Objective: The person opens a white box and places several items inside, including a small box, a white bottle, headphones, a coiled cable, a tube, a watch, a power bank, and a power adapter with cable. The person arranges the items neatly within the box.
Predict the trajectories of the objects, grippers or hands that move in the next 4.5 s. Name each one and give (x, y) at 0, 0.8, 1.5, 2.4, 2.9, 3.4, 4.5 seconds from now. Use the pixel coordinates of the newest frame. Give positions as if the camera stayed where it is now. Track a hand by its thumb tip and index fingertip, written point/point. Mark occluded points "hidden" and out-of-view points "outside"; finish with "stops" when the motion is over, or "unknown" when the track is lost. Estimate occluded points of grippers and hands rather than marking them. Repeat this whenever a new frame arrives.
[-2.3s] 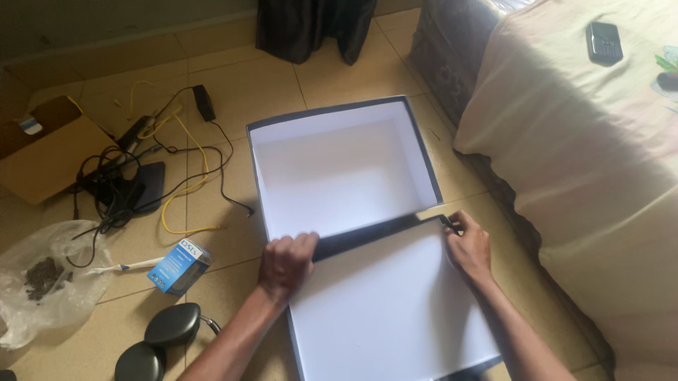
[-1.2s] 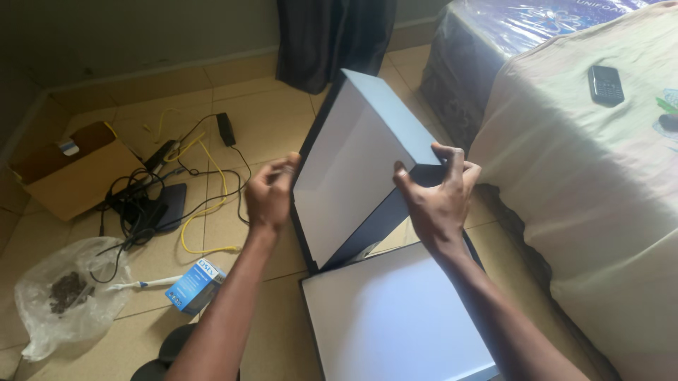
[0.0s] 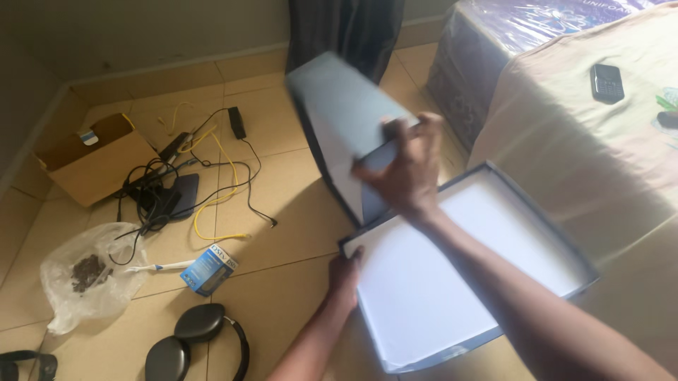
deep navy box with white interior: (350, 138) (375, 183) (361, 216) stops
shallow navy and white box lid: (466, 267) (395, 307) (398, 327) stops
small blue DStv carton: (209, 270) (209, 270) (209, 270) (280, 245) (348, 227) (344, 235) (336, 245)
left hand: (361, 250)/(360, 259) (320, 260)/(311, 264) (232, 272)/(229, 273) (277, 263)/(268, 245) (348, 248)/(314, 209) (332, 256)/(333, 214) (338, 276)/(326, 220)
right hand: (357, 165)/(389, 121) (446, 199)/(442, 200) (393, 204)/(399, 187) (370, 262)/(360, 253) (347, 244)/(348, 200) (354, 249)/(349, 216) (358, 218)/(352, 208)

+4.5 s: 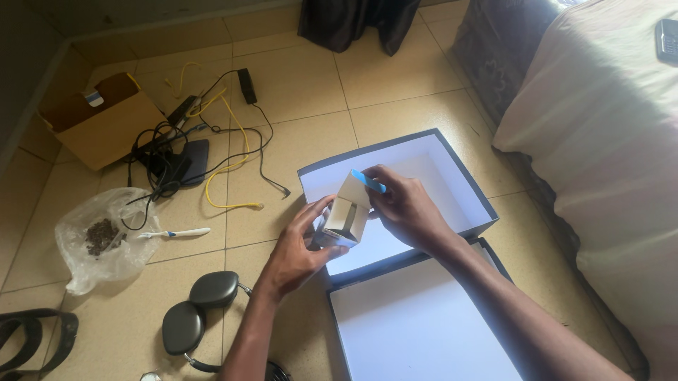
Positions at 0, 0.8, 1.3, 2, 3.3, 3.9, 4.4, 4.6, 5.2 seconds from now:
small blue DStv carton: (344, 219) (339, 218) (334, 224) (323, 228) (293, 206) (279, 224) (308, 249) (307, 248) (286, 220)
white bottle-shaped LNB device: hidden (337, 227) (332, 229) hidden (381, 182) (377, 188) (374, 195) (376, 198) (388, 193)
left hand: (346, 252)/(334, 191) (313, 201)/(325, 218) (317, 206)/(316, 207) (348, 218)/(314, 224) (277, 183)/(277, 185) (252, 203)/(272, 198) (283, 225)/(285, 249) (285, 228)/(295, 244) (314, 225)/(261, 212)
right hand: (369, 191)/(363, 180) (375, 208)/(377, 190) (376, 201)/(381, 193) (330, 254)/(338, 234) (396, 206)/(380, 182) (405, 199)/(374, 191) (405, 200)/(375, 203) (406, 200)/(376, 202) (377, 218)/(390, 188)

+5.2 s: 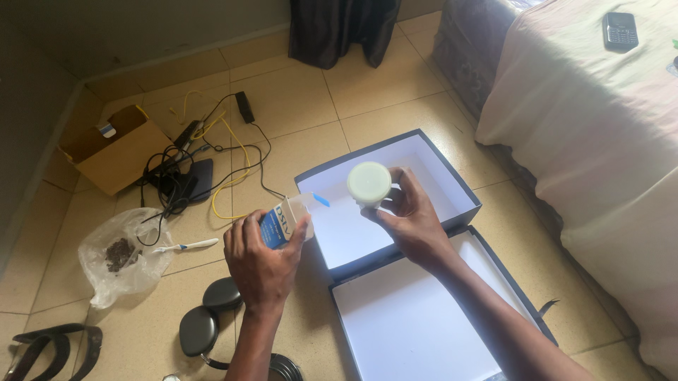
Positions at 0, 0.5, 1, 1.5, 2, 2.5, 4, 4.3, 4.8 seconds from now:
small blue DStv carton: (285, 223) (289, 221) (287, 222) (302, 220) (320, 224) (333, 229) (344, 240) (343, 241) (337, 221)
white bottle-shaped LNB device: (372, 187) (348, 200) (340, 225) (344, 215) (348, 209) hidden hidden hidden hidden
left hand: (309, 223)/(261, 215) (326, 237)/(268, 207) (310, 230)/(271, 209) (326, 229)/(287, 205) (344, 243)/(310, 211) (336, 256)/(313, 218) (338, 245)/(322, 213) (336, 245)/(318, 207) (328, 219)/(318, 198)
right hand: (363, 209)/(374, 183) (354, 210)/(350, 187) (349, 226)/(347, 208) (349, 209)/(356, 207) (348, 222)/(339, 202) (347, 235)/(332, 231) (350, 217)/(344, 209) (351, 221)/(342, 216) (353, 233)/(362, 187)

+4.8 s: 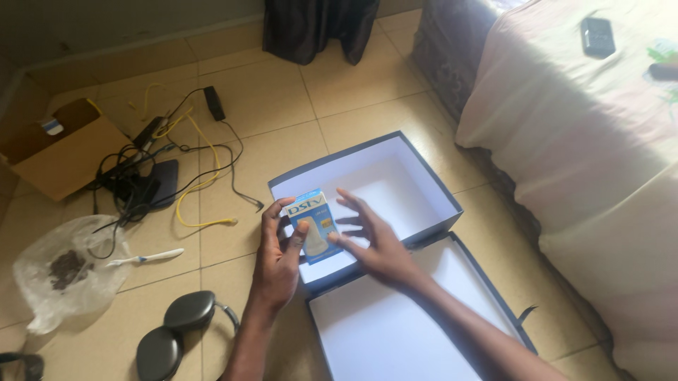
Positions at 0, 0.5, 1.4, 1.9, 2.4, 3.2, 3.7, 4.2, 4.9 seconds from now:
small blue DStv carton: (312, 225) (380, 182) (394, 157) stops
gray over-ear headphones: (186, 339) (186, 339) (186, 339) (186, 339) (188, 333) (289, 241) (335, 225) (354, 226) (351, 227)
left hand: (303, 224)/(292, 200) (365, 218)/(333, 195) (352, 237)/(351, 232) (351, 208)/(349, 211) (248, 333)/(227, 331) (323, 297)/(317, 306) (346, 230)/(275, 187) (344, 222)/(326, 190) (332, 208)/(330, 198)
right hand: (329, 238)/(338, 189) (375, 200)/(393, 173) (397, 182)/(397, 184) (343, 197)/(341, 179) (361, 199)/(360, 186) (306, 233)/(322, 186) (349, 213)/(345, 180) (368, 200)/(366, 183) (380, 191)/(373, 187)

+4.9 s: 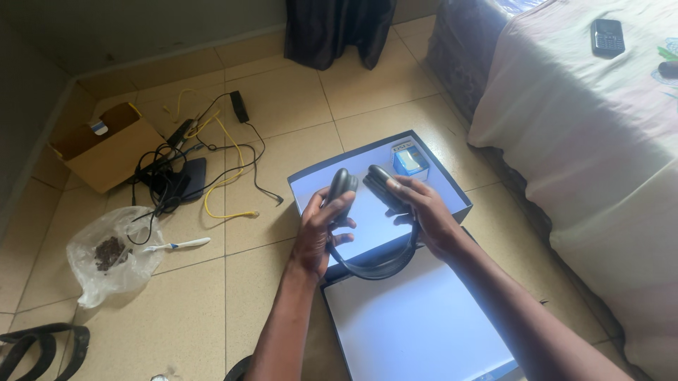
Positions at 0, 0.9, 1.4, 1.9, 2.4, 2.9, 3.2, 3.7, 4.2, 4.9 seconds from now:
gray over-ear headphones: (366, 217) (364, 224) (372, 177) (382, 194) (379, 188) stops
coiled black cable: (239, 370) (239, 370) (239, 370) (239, 370) (239, 370) (239, 370) (239, 370) (259, 377) (259, 379) (223, 228)
red toothpaste tube: outside outside outside outside outside outside outside outside outside (283, 362)
left hand: (348, 198)/(346, 191) (339, 200)/(332, 202) (354, 155)/(343, 158) (364, 184)/(358, 196) (366, 179)/(349, 189) (313, 168)/(309, 174) (219, 199)/(221, 208) (270, 366)/(271, 334) (261, 351)/(275, 332) (211, 238)/(183, 236)
right hand: (394, 184)/(388, 182) (409, 206)/(404, 191) (404, 159)/(403, 138) (394, 174)/(399, 159) (395, 200)/(395, 191) (382, 194)/(377, 181) (351, 193)/(343, 178) (319, 220)/(312, 209) outside (302, 326)/(306, 314)

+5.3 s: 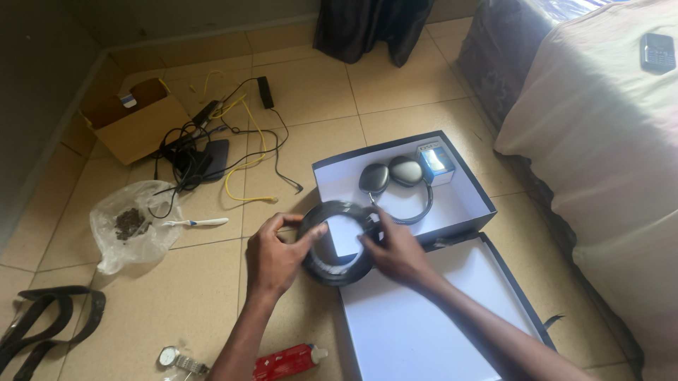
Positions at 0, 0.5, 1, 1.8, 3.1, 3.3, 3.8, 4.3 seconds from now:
coiled black cable: (339, 242) (357, 211) (364, 224) (362, 221) (359, 228) (358, 232) stops
red toothpaste tube: (287, 362) (287, 362) (287, 362) (287, 362) (287, 362) (287, 362) (288, 367) (336, 267)
left hand: (318, 230)/(300, 226) (341, 209)/(324, 195) (339, 209)/(339, 204) (342, 205)/(346, 198) (348, 214)/(353, 203) (347, 213)/(351, 212) (290, 374)/(288, 344) (321, 284)/(323, 258)
right hand: (358, 235)/(368, 212) (379, 209)/(387, 219) (389, 210)/(391, 216) (424, 213)/(419, 204) (386, 222)/(390, 214) (381, 224)/(378, 218) (373, 215)/(365, 209) (339, 276)/(335, 254)

